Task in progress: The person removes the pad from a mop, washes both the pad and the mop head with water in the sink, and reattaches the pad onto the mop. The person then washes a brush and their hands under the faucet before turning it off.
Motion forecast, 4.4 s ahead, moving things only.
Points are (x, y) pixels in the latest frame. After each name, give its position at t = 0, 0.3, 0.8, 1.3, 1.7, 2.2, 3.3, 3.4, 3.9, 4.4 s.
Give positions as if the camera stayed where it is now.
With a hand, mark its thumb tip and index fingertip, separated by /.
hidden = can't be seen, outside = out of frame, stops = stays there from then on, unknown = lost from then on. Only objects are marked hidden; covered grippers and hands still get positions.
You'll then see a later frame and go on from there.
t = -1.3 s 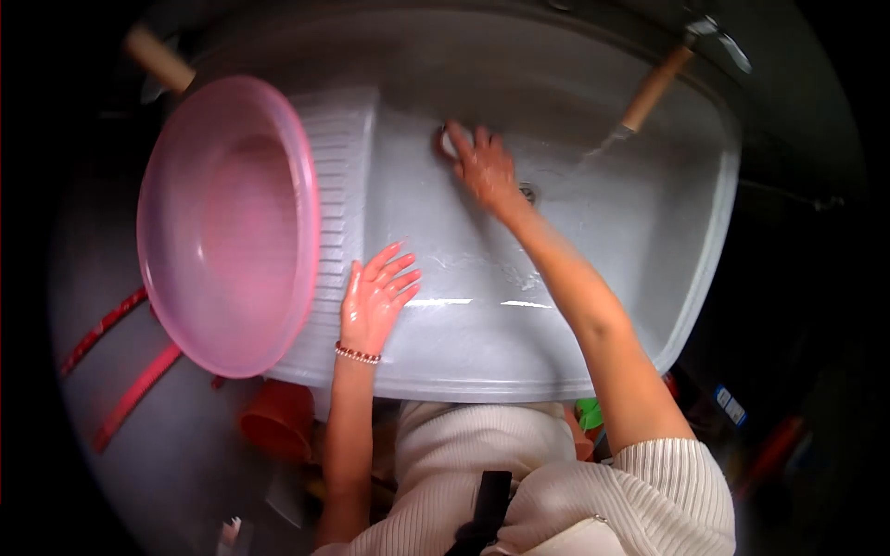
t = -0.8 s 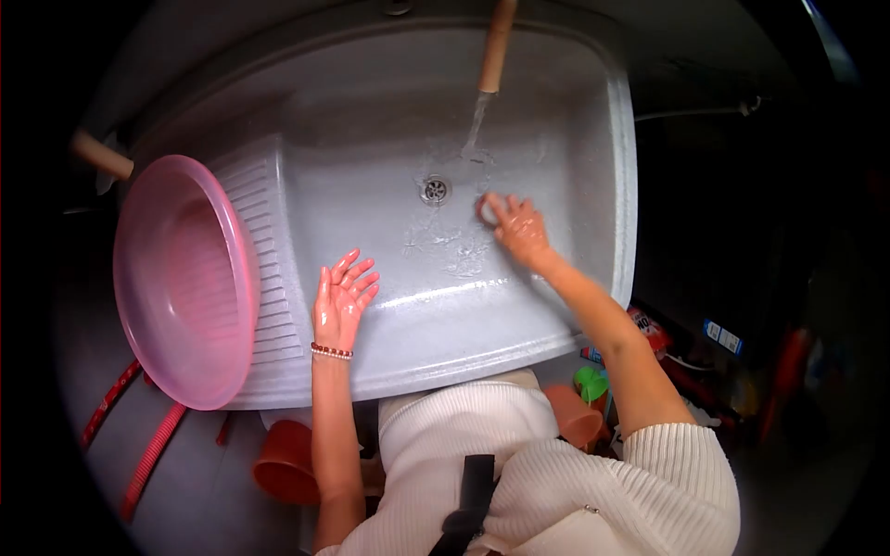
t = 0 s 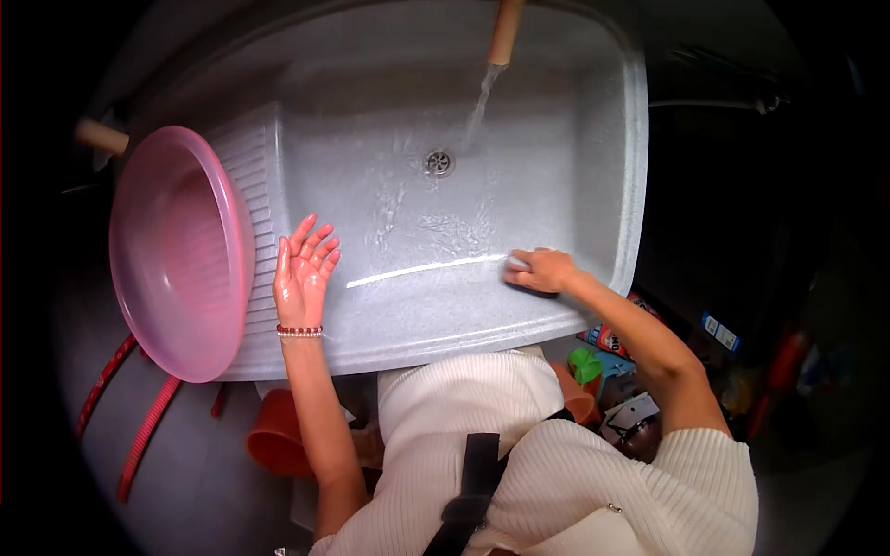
pink and white scrub brush: (520, 270) (430, 295) (533, 288) (574, 97) (533, 178) (545, 196) (535, 66) (556, 18) (517, 130) (543, 93)
left hand: (281, 237)/(312, 217) (279, 241)/(308, 221) (282, 236)/(315, 215) (281, 233)/(313, 215) (363, 154)/(386, 147) (494, 58)/(487, 66) (452, 68)/(470, 80) (439, 72)/(460, 83) (406, 43)/(442, 47) (397, 111)/(423, 120)
right hand: (502, 278)/(510, 260) (420, 304)/(426, 280) (522, 300)/(529, 276) (567, 111)/(564, 94) (524, 182)/(525, 159) (544, 204)/(559, 160) (526, 62)/(555, 37) (537, 29)/outside (523, 153)/(522, 88) (544, 97)/(564, 66)

